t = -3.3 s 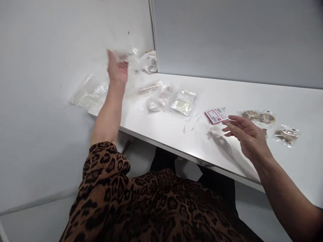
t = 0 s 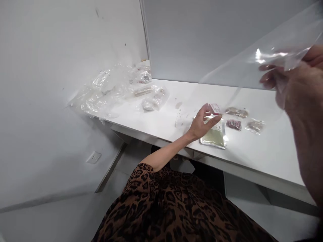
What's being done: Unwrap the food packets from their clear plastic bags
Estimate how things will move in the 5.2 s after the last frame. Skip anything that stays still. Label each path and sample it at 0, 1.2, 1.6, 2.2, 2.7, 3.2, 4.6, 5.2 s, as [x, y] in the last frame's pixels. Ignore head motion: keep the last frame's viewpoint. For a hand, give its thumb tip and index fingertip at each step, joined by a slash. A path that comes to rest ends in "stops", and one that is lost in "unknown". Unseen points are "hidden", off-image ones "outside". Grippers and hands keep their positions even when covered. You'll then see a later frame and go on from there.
green and silver foil pouches: [213, 134] [207, 129] [229, 132] outside outside stops
clear outer bag of the foil pouches: [257, 67] hidden outside stops
dark red snack packet: [234, 124] [234, 124] [234, 124] [234, 124] [234, 124] [232, 118] [319, 91] [318, 90]
small brown snack packet: [255, 126] [255, 126] [255, 126] [255, 126] [255, 126] [247, 123] [301, 89] [286, 94]
left hand: [218, 116]/[210, 103] [203, 124]/[200, 122] [225, 126]/[222, 126] [213, 108]/[214, 107] [217, 114]/[214, 107] [218, 116]/[214, 108] [214, 116]/[214, 108] [214, 115]/[214, 107]
right hand: [257, 68]/[256, 68] [207, 133]/[217, 126] [226, 129]/[222, 126] outside [263, 111]/[266, 109] [237, 122]/[237, 118] [322, 75]/[313, 79] [231, 111]/[239, 108]

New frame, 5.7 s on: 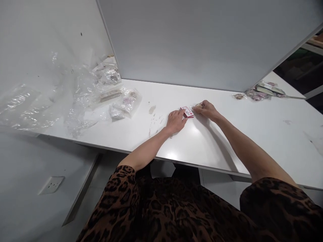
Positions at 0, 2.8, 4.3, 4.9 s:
clear bag with pink and brown packets: [129, 101] [129, 101] [182, 120] [187, 122]
left hand: [185, 118]/[185, 110] [130, 111]/[119, 99] [174, 121]/[169, 116] [179, 121]/[182, 123]

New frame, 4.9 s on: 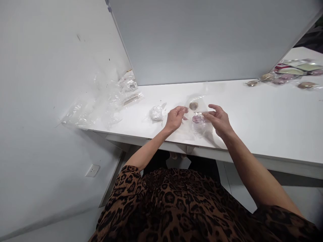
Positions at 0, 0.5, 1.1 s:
clear bag with pink and brown packets: [197, 113] [189, 110] [188, 107]
left hand: [186, 108]/[189, 111] [181, 102]/[184, 108] [176, 98]/[180, 104]
right hand: [202, 114]/[206, 106] [194, 116]/[198, 109] [195, 118]/[190, 114]

